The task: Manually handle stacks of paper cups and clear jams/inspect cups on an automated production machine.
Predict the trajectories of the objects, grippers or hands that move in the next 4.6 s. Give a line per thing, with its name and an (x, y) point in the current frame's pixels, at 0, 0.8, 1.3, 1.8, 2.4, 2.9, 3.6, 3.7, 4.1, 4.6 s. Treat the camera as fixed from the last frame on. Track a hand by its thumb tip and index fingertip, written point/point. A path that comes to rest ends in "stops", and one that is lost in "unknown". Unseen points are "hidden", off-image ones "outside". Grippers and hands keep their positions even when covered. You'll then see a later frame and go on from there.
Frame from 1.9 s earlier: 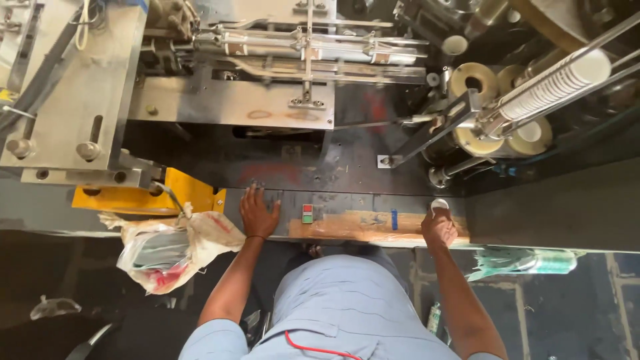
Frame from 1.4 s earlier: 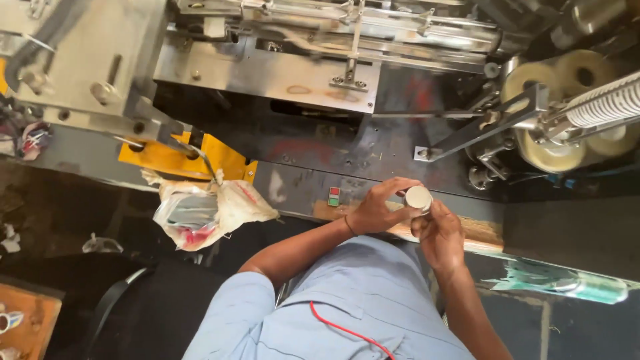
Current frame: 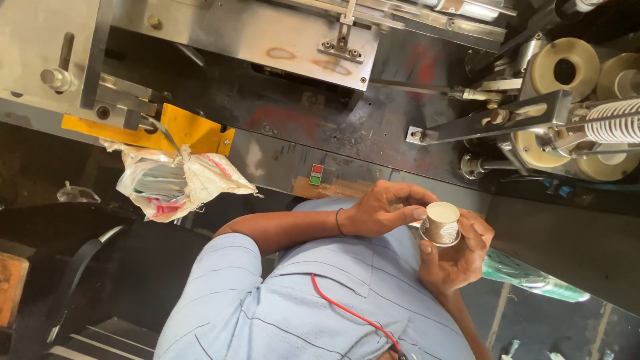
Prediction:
brown printed paper cup: (441, 223) (435, 231) (432, 230) (423, 230) (419, 232) (416, 234) (420, 230) (424, 231) (431, 223) (425, 219)
left hand: (423, 213)/(435, 203) (417, 214)/(439, 208) (417, 212)/(438, 207) (419, 209)/(440, 209) (421, 206)/(440, 207) (422, 207)/(441, 207) (420, 205)/(440, 206) (419, 207)/(440, 209) (421, 220)/(444, 211) (423, 236)/(437, 215)
right hand: (423, 244)/(462, 220) (406, 240)/(456, 230) (406, 235)/(438, 238) (398, 249)/(412, 245) (394, 254)/(407, 258) (389, 257)/(400, 260) (396, 251)/(414, 254) (405, 246)/(428, 246) (424, 239)/(450, 226) (432, 240)/(446, 208)

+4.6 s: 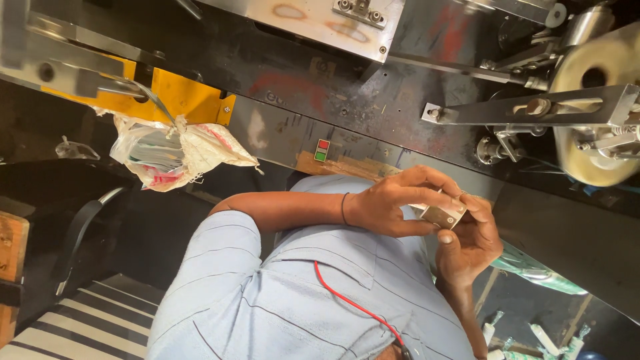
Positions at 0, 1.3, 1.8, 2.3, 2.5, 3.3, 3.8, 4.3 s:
brown printed paper cup: (441, 212) (434, 189) (419, 159) (429, 161) (430, 159) hidden hidden hidden
long stack of paper cups: outside outside (628, 130) (592, 138) (577, 142) (459, 166) (452, 182) (421, 199)
left hand: (436, 230)/(456, 211) (427, 191)/(445, 170) (406, 150)/(419, 146) (415, 183)/(448, 139) (423, 185)/(450, 136) (443, 160)/(463, 177) (471, 135)/(491, 163) (433, 158)/(493, 142)
right hand: (446, 236)/(464, 200) outside outside unknown

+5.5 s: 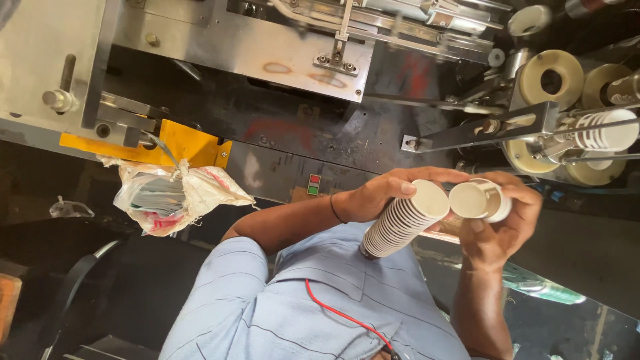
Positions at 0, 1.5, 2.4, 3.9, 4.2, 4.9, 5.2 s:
long stack of paper cups: (404, 219) (406, 224) (406, 221) (414, 162) (404, 170) (406, 200) (410, 191)
small bunch of brown paper cups: (480, 200) (492, 207) (489, 207) hidden hidden hidden hidden
short stack of paper cups: (606, 131) (606, 131) (606, 131) outside outside (489, 202) (452, 196)
left hand: (413, 189)/(463, 180) (420, 200)/(459, 190) (419, 194)/(455, 188) (386, 215)/(398, 167) (376, 206)/(388, 168) (375, 216)/(388, 186) (368, 192)/(383, 174)
right hand: (474, 217)/(504, 192) (457, 206)/(518, 215) (459, 211)/(513, 218) (594, 97)/outside (620, 106)/outside (473, 200)/(535, 202) (451, 200)/(464, 189)

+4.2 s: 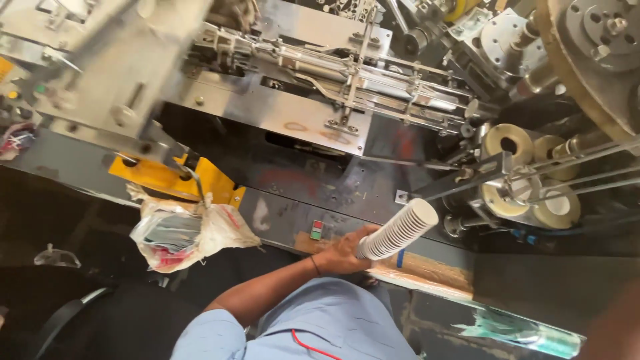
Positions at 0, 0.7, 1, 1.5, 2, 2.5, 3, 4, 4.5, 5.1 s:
long stack of paper cups: (398, 231) (401, 257) (403, 252) (370, 250) (360, 249) (366, 249) (370, 254) (364, 248) stops
short stack of paper cups: (592, 202) (474, 262) (441, 262) hidden hidden hidden hidden hidden hidden hidden
paper cup with white inside: hidden hidden hidden hidden (404, 262) (448, 244) stops
clear plastic sleeve with green print: hidden hidden hidden hidden hidden hidden (489, 338) outside (485, 355) (448, 317)
left hand: (374, 264)/(384, 229) (372, 277)/(383, 249) (364, 256)/(378, 240) (367, 266)/(370, 244) (383, 274)/(389, 253) (381, 275)/(391, 252) (380, 275)/(388, 253) (508, 334)/(529, 316) (426, 306)/(435, 293) (413, 274)/(419, 270)
right hand: (545, 178)/(621, 122) (459, 261)/(512, 262) (442, 265)/(453, 256) (403, 264)/(406, 257) (395, 263)/(403, 258) (416, 282)/(423, 279) (480, 339)/(483, 346) outside (436, 307)/(436, 297) (421, 277)/(419, 289)

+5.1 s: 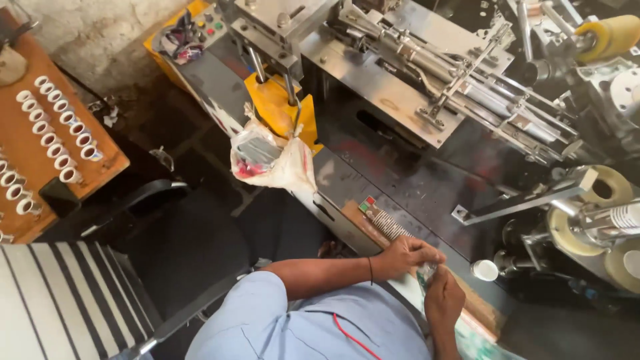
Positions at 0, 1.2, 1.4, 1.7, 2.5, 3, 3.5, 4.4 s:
long stack of paper cups: (392, 228) (393, 222) (395, 229) (397, 221) (436, 225) (423, 238) (420, 238) (468, 264)
clear plastic sleeve with green print: (450, 310) (387, 266) (395, 274) (397, 267) (430, 278) (440, 273) (425, 250) (483, 267)
left hand: (432, 254)/(440, 256) (378, 223)/(380, 223) (367, 206)/(370, 195) (370, 207)/(378, 195) (433, 213)/(440, 199) (429, 214)/(427, 219) (418, 225)/(419, 228) (398, 272)/(422, 254)
right hand: (439, 267)/(431, 280) (417, 243)/(412, 236) (410, 260)/(430, 240) (407, 247)/(421, 230) (454, 234)/(449, 219) (445, 238)/(440, 230) (419, 248)/(418, 247) (585, 286)/(578, 285)

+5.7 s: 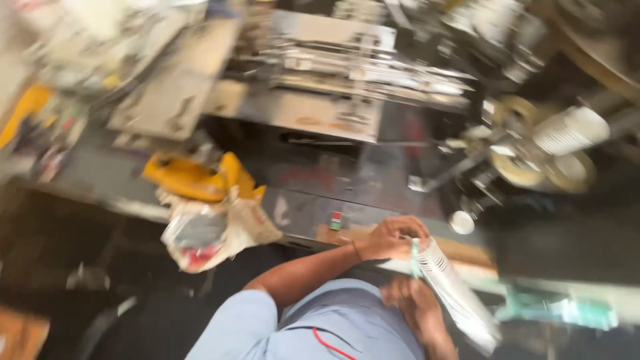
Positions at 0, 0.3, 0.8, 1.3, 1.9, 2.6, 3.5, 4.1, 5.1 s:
long stack of paper cups: (453, 293) (418, 306) (440, 273) (440, 279) (409, 304) hidden hidden hidden hidden
clear plastic sleeve with green print: (451, 291) (418, 306) (435, 271) (438, 278) (408, 302) hidden hidden hidden hidden
left hand: (414, 250)/(426, 245) (399, 252)/(406, 250) (397, 247)/(405, 247) (393, 259)/(391, 262) (384, 269)/(389, 261) (347, 252)/(351, 236) (357, 255)/(357, 229) (304, 194)/(305, 182) (318, 216)/(316, 196)
right hand: (414, 280)/(401, 289) (419, 253)/(409, 257) (396, 260)/(399, 259) (401, 266)/(406, 268) (376, 286)/(395, 257) outside (403, 270)/(404, 270) (360, 208)/(371, 186) (342, 232)/(365, 215)

